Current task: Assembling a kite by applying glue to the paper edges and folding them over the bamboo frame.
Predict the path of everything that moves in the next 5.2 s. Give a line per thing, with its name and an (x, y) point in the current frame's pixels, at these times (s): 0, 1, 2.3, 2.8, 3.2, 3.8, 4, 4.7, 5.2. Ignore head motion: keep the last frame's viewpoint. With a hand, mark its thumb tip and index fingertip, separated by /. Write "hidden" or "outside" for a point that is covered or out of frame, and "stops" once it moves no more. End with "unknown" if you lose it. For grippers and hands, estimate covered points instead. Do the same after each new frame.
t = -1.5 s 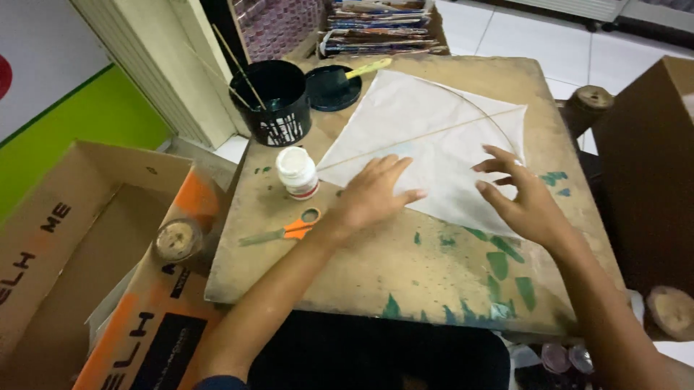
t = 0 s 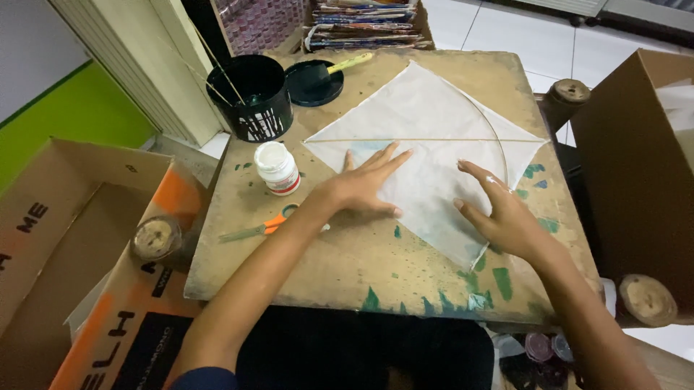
white paper kite with bamboo frame: (434, 154) (471, 167) (464, 158) stops
left hand: (405, 214)/(412, 151) (413, 182)/(416, 123) (366, 167)/(381, 152) (368, 167)/(382, 156) (366, 167)/(381, 153) (366, 168)/(381, 151) (368, 169)/(380, 153) (374, 170)/(379, 158) (374, 171)/(379, 158)
right hand: (460, 210)/(460, 163) (460, 205)/(459, 163) (403, 187)/(380, 171) (402, 189)/(382, 178) (406, 193)/(388, 181) (418, 208)/(398, 201) (416, 200)/(389, 183) (423, 211)/(396, 197) (417, 223)/(397, 204)

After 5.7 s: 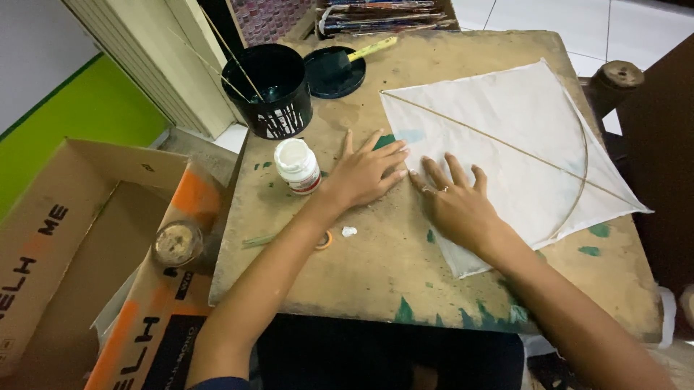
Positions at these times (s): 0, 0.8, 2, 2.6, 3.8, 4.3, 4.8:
small white glue jar: (297, 166) (297, 166) (297, 166) (297, 166) (306, 165) (342, 163) (347, 176)
left hand: (406, 171)/(410, 155) (407, 172)/(412, 155) (405, 168)/(411, 157) (410, 149)/(417, 128) (300, 178)/(305, 142) (342, 189)/(336, 139) (346, 199)/(348, 159)
right hand: (432, 201)/(414, 181) (434, 210)/(416, 184) (461, 273)/(443, 241) (474, 242)/(446, 197) (310, 170)/(311, 147) (382, 183)/(370, 151) (365, 221)/(358, 190)

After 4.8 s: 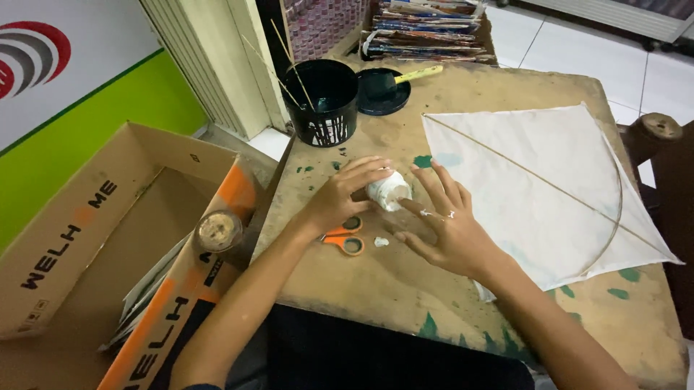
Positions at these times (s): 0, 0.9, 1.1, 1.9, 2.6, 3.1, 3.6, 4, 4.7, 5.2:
small white glue jar: (387, 191) (389, 193) (386, 192) (377, 181) (372, 172) stops
left hand: (387, 212)/(394, 175) (385, 209)/(393, 174) (384, 211)/(392, 173) (379, 200)/(380, 155) (385, 180)/(384, 137) (461, 238)/(488, 205) (459, 232)/(489, 202) (456, 233)/(490, 202) stops
right hand: (403, 236)/(398, 205) (407, 228)/(394, 214) (418, 222)/(399, 203) (461, 194)/(422, 163) (497, 250)/(481, 219) (469, 297)/(475, 267) (478, 329)/(488, 301) (458, 298)/(474, 257) (454, 311)/(474, 264) (476, 340)/(486, 300)

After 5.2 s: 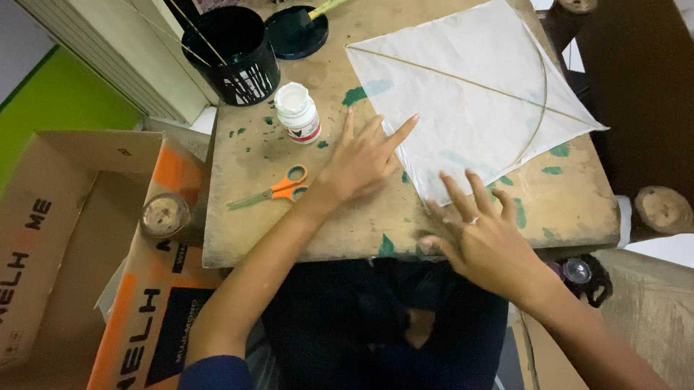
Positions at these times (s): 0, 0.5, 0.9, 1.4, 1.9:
white paper kite with bamboo frame: (470, 93) (451, 86) (439, 84) (439, 86) (456, 89)
left hand: (390, 153)/(419, 116) (395, 161)/(424, 124) (405, 170)/(431, 132) (408, 176)/(434, 140) (429, 183)/(456, 145)
right hand: (424, 243)/(429, 206) (456, 178)/(475, 125) (489, 141)/(493, 94) (514, 126)/(505, 78) (551, 120)/(538, 71)

